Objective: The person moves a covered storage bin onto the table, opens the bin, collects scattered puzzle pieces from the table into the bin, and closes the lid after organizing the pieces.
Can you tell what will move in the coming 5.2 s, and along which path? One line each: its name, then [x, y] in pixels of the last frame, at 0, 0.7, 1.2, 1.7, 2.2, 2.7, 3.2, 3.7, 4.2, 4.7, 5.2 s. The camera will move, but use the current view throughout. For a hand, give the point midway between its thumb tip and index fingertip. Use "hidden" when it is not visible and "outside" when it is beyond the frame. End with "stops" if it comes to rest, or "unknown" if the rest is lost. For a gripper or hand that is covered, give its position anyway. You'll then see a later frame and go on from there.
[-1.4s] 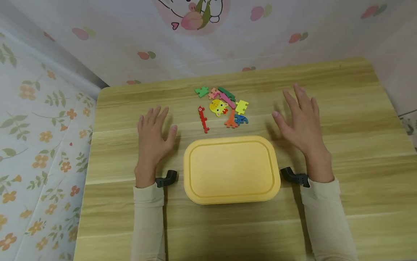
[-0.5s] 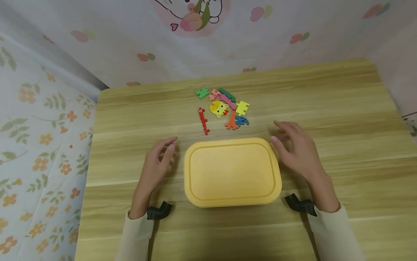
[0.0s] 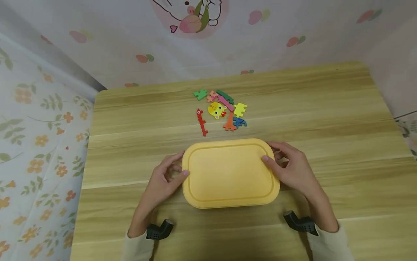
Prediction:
yellow plastic bin lid: [231, 173] [231, 174] [231, 173] [231, 173] [231, 178] [233, 184] [237, 182] [246, 174] [255, 170] [287, 163] [314, 159]
left hand: [189, 163] [190, 166] [190, 166] [189, 167] [187, 173] [186, 178] [190, 175] [200, 168] [209, 167] [196, 170] [189, 167]
right hand: [267, 151] [271, 161] [271, 161] [271, 159] [273, 164] [274, 168] [279, 166] [288, 158] [297, 155] [330, 149] [358, 153]

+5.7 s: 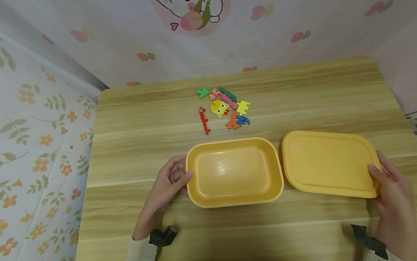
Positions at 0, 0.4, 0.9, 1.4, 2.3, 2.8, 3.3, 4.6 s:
yellow plastic bin lid: [331, 164] [325, 164] stops
right hand: [375, 157] [371, 157] [369, 161] [342, 146] [266, 127] [255, 123] [252, 123] [248, 124]

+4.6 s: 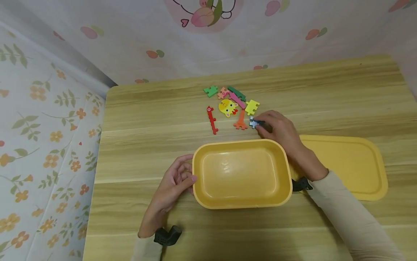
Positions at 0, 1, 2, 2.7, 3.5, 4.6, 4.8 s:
blue puzzle piece: [255, 123] [272, 119] [278, 118] [269, 134] [257, 153] [243, 165] [243, 165]
right hand: [257, 124] [276, 119] [283, 119] [273, 137] [261, 155] [255, 159] [256, 152]

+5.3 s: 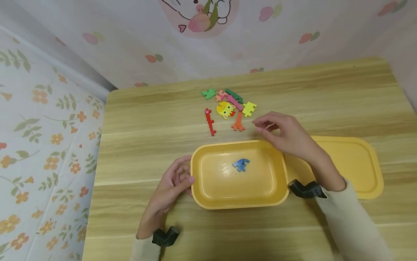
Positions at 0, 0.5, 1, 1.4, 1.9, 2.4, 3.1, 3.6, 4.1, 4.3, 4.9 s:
yellow square puzzle piece: [250, 109] [250, 109] [249, 110] [248, 111] [248, 111] [253, 113] [265, 107] [268, 112] [264, 125] [260, 131] [251, 150]
right hand: [258, 128] [257, 117] [251, 113] [250, 111] [247, 111] [252, 116] [263, 109] [269, 112] [267, 127] [264, 133] [253, 154]

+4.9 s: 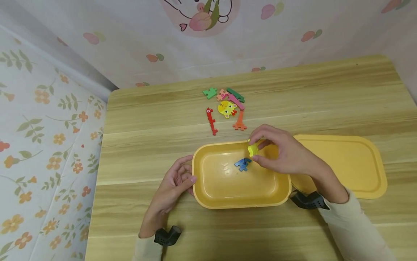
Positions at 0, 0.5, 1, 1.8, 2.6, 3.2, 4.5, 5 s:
yellow square puzzle piece: [253, 149] [252, 155] [252, 158] [245, 159] [237, 158] stops
right hand: [255, 154] [253, 161] [252, 165] [252, 162] [252, 145] [250, 125] [237, 125] [240, 129]

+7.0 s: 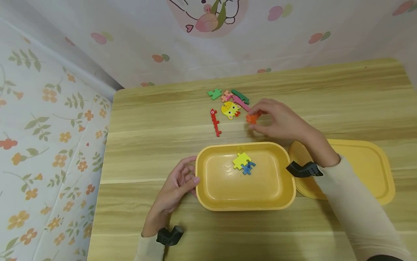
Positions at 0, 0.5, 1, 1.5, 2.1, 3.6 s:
orange puzzle piece: [253, 118] [258, 118] [262, 116] [263, 119] [256, 130] [247, 162]
right hand: [252, 123] [258, 122] [263, 120] [265, 123] [259, 135] [247, 171]

